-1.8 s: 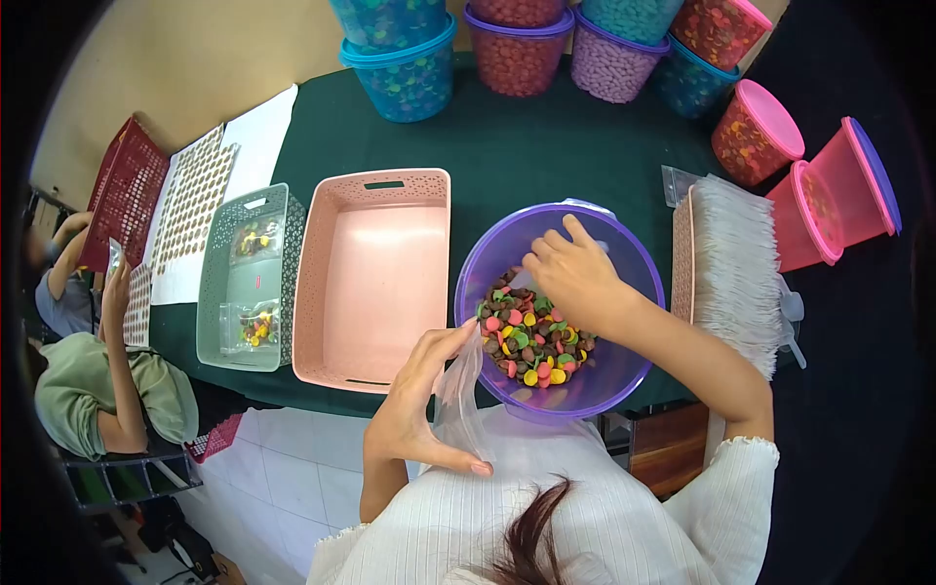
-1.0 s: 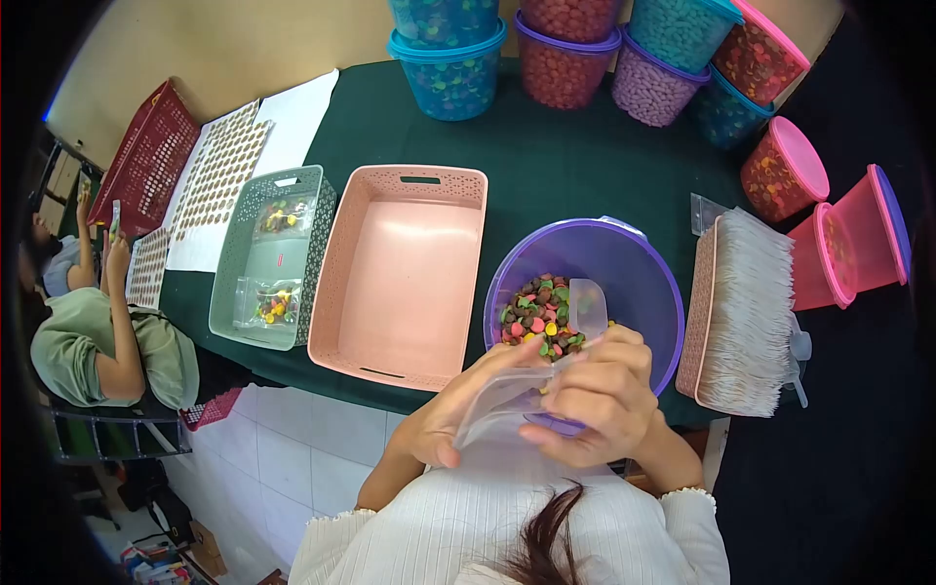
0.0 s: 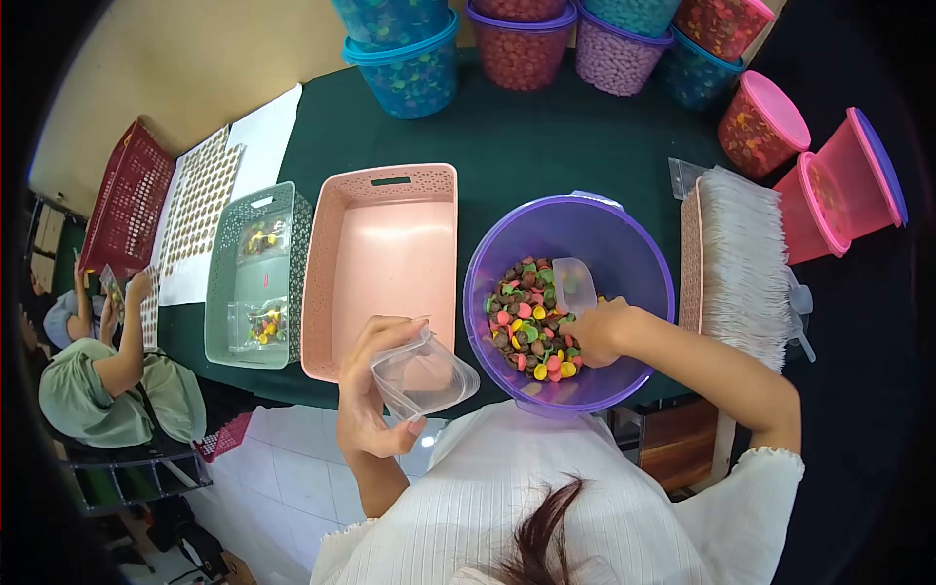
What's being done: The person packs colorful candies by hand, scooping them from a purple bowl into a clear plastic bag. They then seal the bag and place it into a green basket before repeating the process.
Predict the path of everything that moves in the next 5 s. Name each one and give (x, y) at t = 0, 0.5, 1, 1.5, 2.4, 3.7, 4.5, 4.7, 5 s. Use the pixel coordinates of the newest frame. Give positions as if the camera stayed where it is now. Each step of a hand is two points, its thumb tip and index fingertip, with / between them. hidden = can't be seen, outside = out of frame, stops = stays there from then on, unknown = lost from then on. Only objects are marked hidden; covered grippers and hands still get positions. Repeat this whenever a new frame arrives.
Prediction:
clear plastic scoop: (576, 292) (554, 255) (529, 267) (544, 336) (556, 338) (592, 275) (581, 318) (581, 327) (576, 320)
clear plastic zip bag: (424, 376) (462, 394) (476, 389) (478, 388) (481, 394) (568, 310) (541, 291) stops
left hand: (432, 422)/(416, 322) (458, 445)/(468, 344) (472, 438)/(482, 345) (474, 436)/(484, 347) (484, 446)/(489, 347) (596, 348)/(570, 258) (552, 328)/(513, 247) stops
right hand: (591, 354)/(568, 330) (593, 289)/(572, 258) (556, 272)/(560, 262) (573, 325)/(569, 320) (584, 328)/(584, 333) (635, 296)/(646, 281) (595, 313)/(591, 298) (604, 328)/(592, 315) (594, 320)/(590, 307)

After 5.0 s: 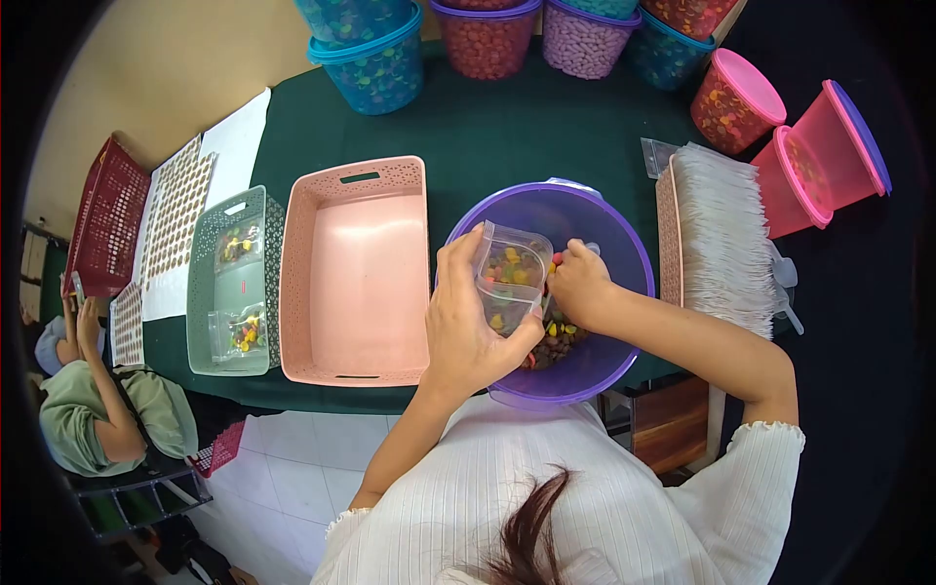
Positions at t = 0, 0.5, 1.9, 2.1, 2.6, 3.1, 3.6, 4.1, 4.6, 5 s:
clear plastic scoop: (553, 304) (560, 320) (538, 231) (624, 193) (568, 287) (573, 314) (615, 215) (588, 298) (582, 280) (572, 252)
clear plastic zip bag: (510, 275) (511, 278) (524, 272) (480, 268) (456, 283) (514, 272) (532, 273) (478, 261) (573, 322) (565, 361)
left hand: (523, 309)/(480, 231) (523, 310)/(481, 229) (557, 310)/(501, 217) (495, 311)/(455, 204) (396, 307)/(381, 206) (534, 320)/(482, 210) (559, 339)/(509, 222) (501, 304)/(458, 196) (476, 279)/(518, 222) (491, 283)/(495, 272)
right hand: (571, 303)/(567, 290) (583, 311)/(572, 307) (598, 233)/(594, 207) (678, 194)/(669, 172) (585, 289)/(584, 276) (597, 301)/(600, 293) (674, 190)/(691, 188) (617, 294)/(631, 284) (598, 274)/(567, 223) (593, 288)/(579, 276)

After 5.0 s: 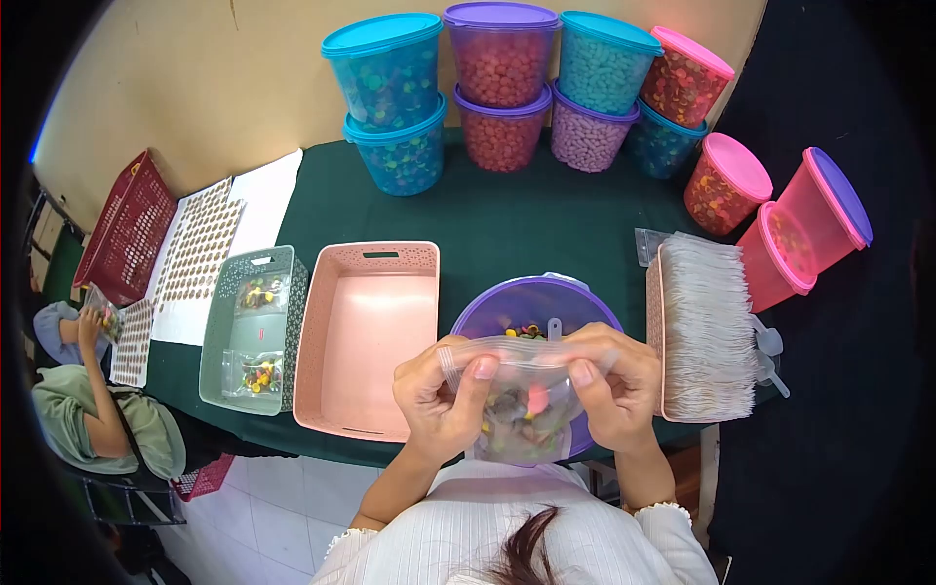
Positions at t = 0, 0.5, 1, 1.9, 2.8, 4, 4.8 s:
clear plastic zip bag: (524, 398) (524, 411) (515, 413) (242, 349) (268, 326) stops
clear plastic zip bag: hidden hidden hidden hidden hidden (503, 348) (571, 296)
left hand: (489, 358)/(493, 351) (538, 405)/(536, 384) (485, 383)/(514, 355) (210, 364)/(211, 358) (503, 408)/(503, 390) (408, 334)/(515, 297) (538, 411)/(520, 360)
right hand: (560, 364)/(551, 356) (553, 397)/(561, 376) (565, 386)/(552, 373) (668, 341)/(665, 327) (708, 345)/(707, 342) (550, 446)/(538, 439) (556, 389)/(569, 387)

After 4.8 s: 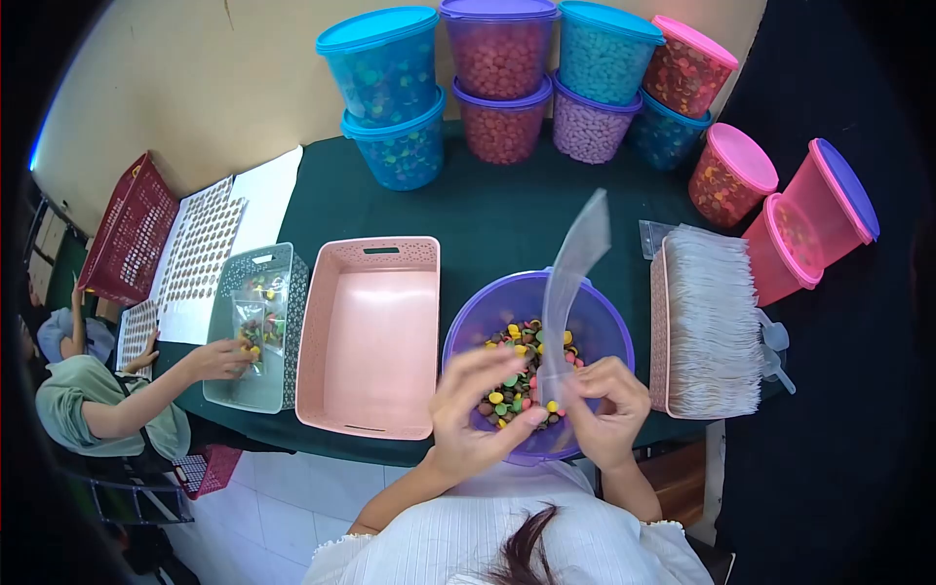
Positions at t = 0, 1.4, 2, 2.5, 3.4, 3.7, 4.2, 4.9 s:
clear plastic scoop: hidden hidden hidden hidden (546, 373) (535, 326) (532, 426) (506, 353)
clear plastic zip bag: (570, 292) (544, 362) (534, 370) (525, 373) (451, 441) (451, 434) (459, 432) (410, 384)
left hand: (536, 411)/(516, 359) (457, 353)/(419, 332) (438, 341)/(439, 347) (423, 367)/(387, 335) (460, 491)/(455, 395) (466, 490)/(461, 387) (469, 489)/(461, 384) (436, 439)/(405, 331)
right hand: (555, 389)/(568, 386) (602, 393)/(608, 383) (598, 397)/(594, 381) (606, 364)/(608, 337) (557, 362)/(558, 349) (555, 330)/(556, 318) (565, 407)/(549, 404) (549, 347)/(537, 336)

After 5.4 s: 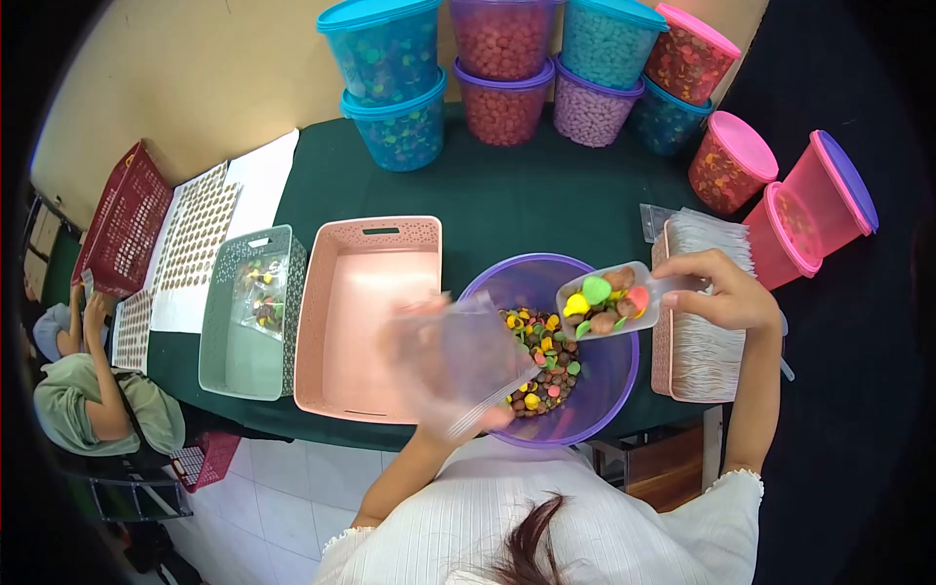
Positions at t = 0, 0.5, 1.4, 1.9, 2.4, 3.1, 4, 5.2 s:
clear plastic scoop: (614, 298) (586, 314) (583, 303) (559, 308) (532, 316) (634, 284) (642, 286) (563, 341)
clear plastic zip bag: (465, 363) (536, 341) (458, 365) (436, 393) (456, 388) (488, 347) (561, 318) (581, 380)
left hand: (527, 413)/(418, 300) (561, 384)/(518, 305) (270, 430)/(300, 283) (416, 444)/(423, 337) (444, 439)/(458, 344) (529, 446)/(406, 259) (586, 356)/(550, 268) (539, 368)/(537, 353)
right hand: (667, 304)/(654, 282) (643, 313)/(637, 286) (613, 320)/(615, 320) (580, 322)/(582, 319) (566, 316)/(560, 305) (687, 296)/(678, 271) (696, 297)/(691, 275) (639, 374)/(616, 340)

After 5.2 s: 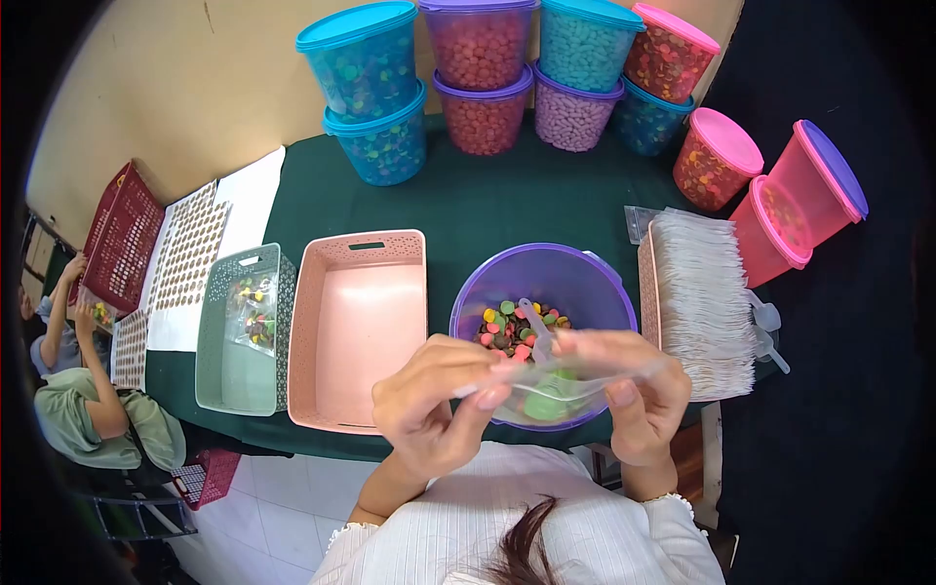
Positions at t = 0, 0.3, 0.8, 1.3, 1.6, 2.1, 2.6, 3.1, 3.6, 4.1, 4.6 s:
clear plastic zip bag: (547, 389) (540, 427) (546, 442) (570, 410) (389, 336) (246, 344) (255, 345) stops
clear plastic zip bag: hidden hidden hidden hidden hidden hidden hidden (713, 332) (708, 325) (482, 315) (474, 359)
left hand: (506, 377)/(502, 363) (514, 427)/(496, 398) (553, 443)/(549, 426) (534, 418)/(550, 394) (272, 359)/(300, 333) (217, 379)/(227, 372) (251, 367)/(269, 354) (348, 383)/(362, 382) (450, 382)/(460, 357) (474, 378)/(472, 367) (529, 428)/(522, 420)
right hand: (606, 381)/(582, 348) (597, 406)/(581, 396) (553, 436)/(575, 411) (606, 381)/(596, 365) (677, 386)/(636, 310) (750, 322)/(740, 299) (715, 320)/(713, 318) (704, 339)/(698, 328) (751, 352)/(765, 331) (493, 408)/(503, 364) (545, 417)/(536, 391)

